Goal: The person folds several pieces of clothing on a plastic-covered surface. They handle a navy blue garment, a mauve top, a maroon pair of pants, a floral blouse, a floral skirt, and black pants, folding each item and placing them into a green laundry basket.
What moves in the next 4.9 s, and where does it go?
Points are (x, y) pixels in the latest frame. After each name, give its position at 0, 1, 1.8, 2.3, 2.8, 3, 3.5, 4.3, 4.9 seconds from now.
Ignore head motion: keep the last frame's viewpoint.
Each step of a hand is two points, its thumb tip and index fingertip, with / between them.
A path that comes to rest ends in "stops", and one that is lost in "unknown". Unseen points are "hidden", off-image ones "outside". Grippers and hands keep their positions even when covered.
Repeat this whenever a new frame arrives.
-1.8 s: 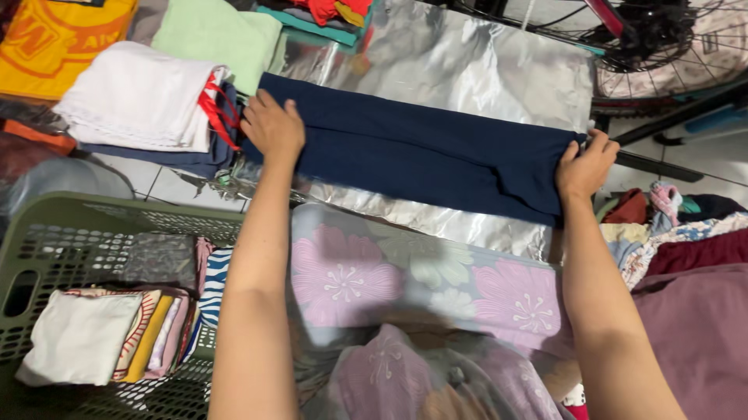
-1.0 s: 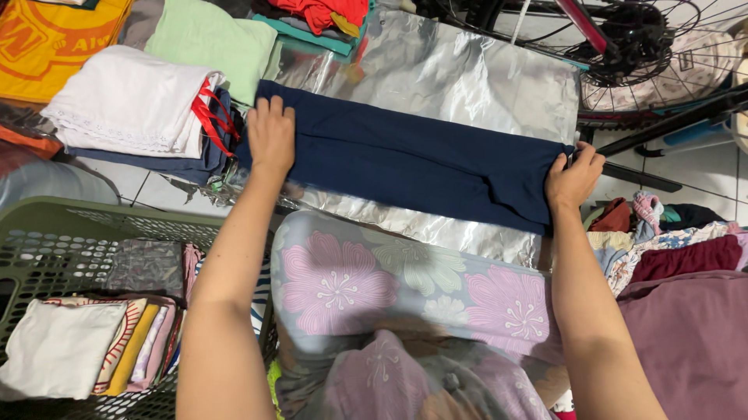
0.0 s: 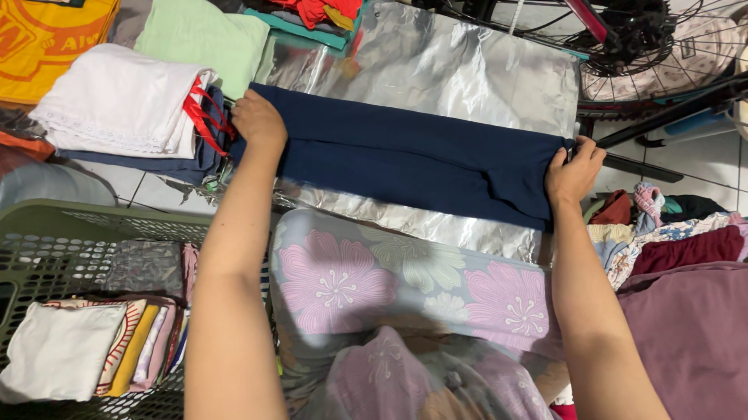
navy blue garment: (407, 157) (454, 166) (457, 164) (400, 143) (437, 150) (442, 144) (435, 145) (397, 121) outside
left hand: (260, 105)/(244, 97) (458, 134)/(439, 113) (380, 130)/(357, 116) (338, 84)/(320, 66) (460, 99)/(452, 88) (453, 124)/(443, 98) (472, 211)/(478, 147) (362, 98)/(374, 90) outside
right hand: (561, 151)/(580, 139) (486, 127)/(452, 141) (531, 170)/(556, 152) (425, 153)/(424, 135) (470, 135)/(469, 126) (480, 130)/(484, 124) (482, 156)/(491, 156) (470, 127)/(467, 114) (391, 133)/(390, 118)

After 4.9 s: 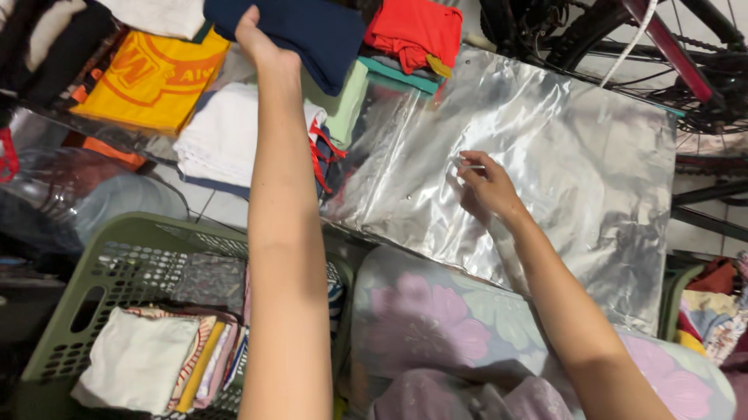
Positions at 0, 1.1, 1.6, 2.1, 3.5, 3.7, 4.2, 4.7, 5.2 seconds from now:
navy blue garment: (298, 29) (306, 71) (305, 58) stops
mauve long-sleeved top: outside outside outside outside outside outside outside (577, 107) (576, 191)
left hand: (251, 6)/outside (284, 63)/(263, 33) (392, 61)/(364, 32) (657, 242)/(657, 208) outside outside (567, 15)/(587, 7) (432, 80)/(432, 78) (434, 213)/(430, 200)
right hand: (462, 173)/(460, 158) (461, 174)/(462, 159) (503, 195)/(503, 182) (671, 293)/(684, 286) outside outside outside (677, 162)/(699, 125) (733, 226)/(690, 222)

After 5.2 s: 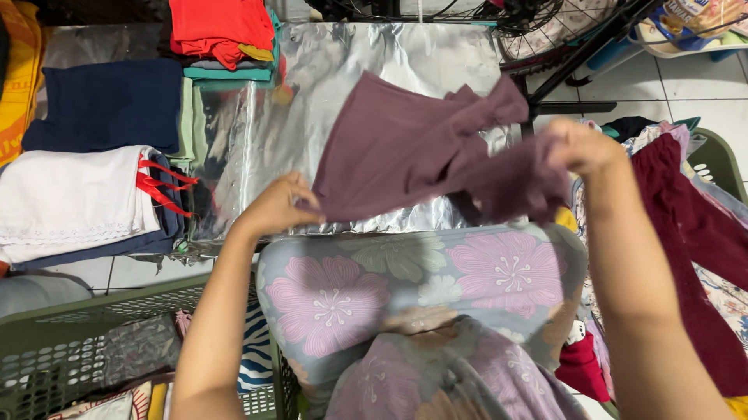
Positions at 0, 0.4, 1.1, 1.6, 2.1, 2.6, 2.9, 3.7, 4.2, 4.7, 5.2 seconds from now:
mauve long-sleeved top: (421, 152) (410, 143) (413, 139) (421, 124) (429, 17) (380, 88) (383, 124) (403, 133) (407, 143) (402, 140) (391, 140)
left hand: (321, 219)/(314, 207) (308, 148)/(303, 146) (285, 137)/(288, 132) (259, 120)/(268, 121) outside (261, 108)/(263, 106) (287, 163)/(283, 168) (377, 73)/(364, 65) (403, 56)/(399, 55) (340, 43)/(338, 40) (307, 153)/(299, 141)
right hand: (558, 129)/(530, 137) (503, 115)/(479, 136) (521, 140)/(508, 142) (576, 96)/(581, 114) outside (511, 119)/(512, 118) (486, 169)/(488, 173) (487, 140)/(490, 132) (472, 159)/(480, 144) (478, 149)/(487, 144) (471, 160)/(469, 148)

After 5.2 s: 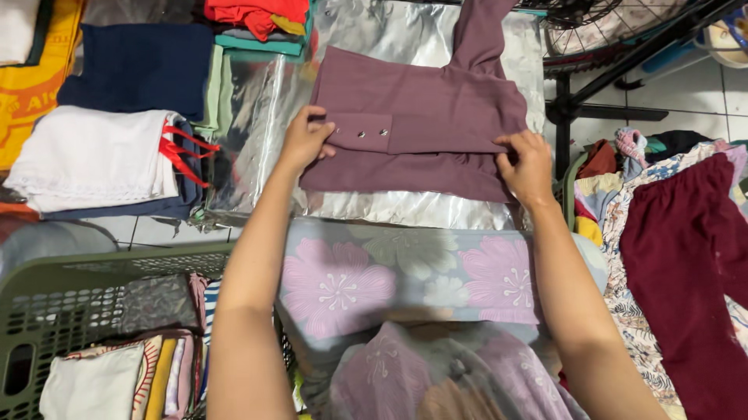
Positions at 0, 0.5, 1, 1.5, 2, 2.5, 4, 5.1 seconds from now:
mauve long-sleeved top: (418, 126) (421, 121) (423, 125) (435, 124) (432, 122) (428, 137) (443, 138) (422, 139)
left hand: (330, 129)/(323, 115) (318, 112)/(311, 110) (337, 79)/(321, 72) (334, 65)/(338, 57) (327, 78)/(339, 69) (307, 107)/(328, 102) (486, 222)/(474, 207) (363, 132)/(346, 104)
right hand: (500, 156)/(499, 143) (509, 150)/(510, 149) (481, 168)/(479, 157) (540, 73)/(543, 74) (522, 59)/(519, 55) (520, 161)/(515, 157) (523, 161)/(516, 145) (539, 86)/(541, 93)

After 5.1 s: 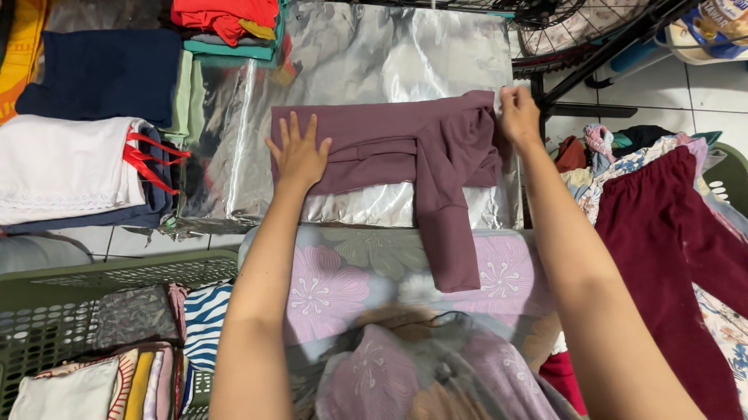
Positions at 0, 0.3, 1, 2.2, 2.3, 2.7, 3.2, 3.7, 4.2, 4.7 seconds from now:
mauve long-sleeved top: (392, 146) (384, 147) (388, 147) (377, 149) (376, 150) (376, 149) (391, 141) (385, 141) (372, 142) (375, 129)
left hand: (330, 141)/(312, 114) (456, 265)/(461, 240) (454, 282)/(463, 266) (368, 224)/(377, 209) (342, 165)/(340, 167) (293, 124)/(278, 132) (387, 143)/(385, 104) (332, 134)/(289, 113) (303, 124)/(282, 119) (434, 105)/(424, 90)
right hand: (504, 90)/(507, 96) (495, 135)/(482, 125) (491, 158)/(468, 129) (466, 169)/(459, 156) (469, 151)/(471, 147) (454, 90)/(461, 88) (409, 123)/(422, 103) (445, 126)/(455, 115) (343, 161)/(354, 126) (457, 90)/(420, 104)

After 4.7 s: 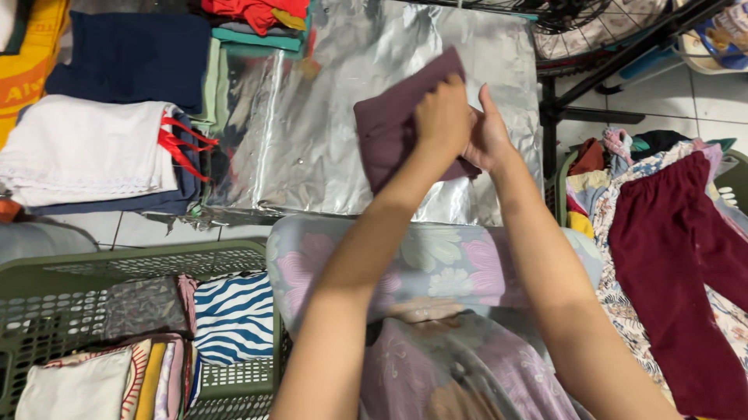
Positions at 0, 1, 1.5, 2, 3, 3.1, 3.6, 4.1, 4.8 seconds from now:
mauve long-sleeved top: (403, 126) (419, 135) (428, 97) (265, 55) (154, 49) (149, 56) stops
left hand: (461, 105)/(452, 90) (450, 177)/(447, 116) (437, 132)/(426, 87) (211, 47)/(237, 31) (96, 44)/(56, 65) (96, 34)/(2, 40) (177, 56)/(144, 41) (232, 52)/(185, 23) (517, 114)/(506, 80)
right hand: (484, 92)/(446, 104) (459, 118)/(487, 121) (455, 83)/(444, 83) (367, 83)/(366, 55) (288, 142)/(289, 113) (290, 143)/(291, 114) (289, 148)/(290, 119) (383, 152)/(377, 138) (612, 248)/(645, 236)

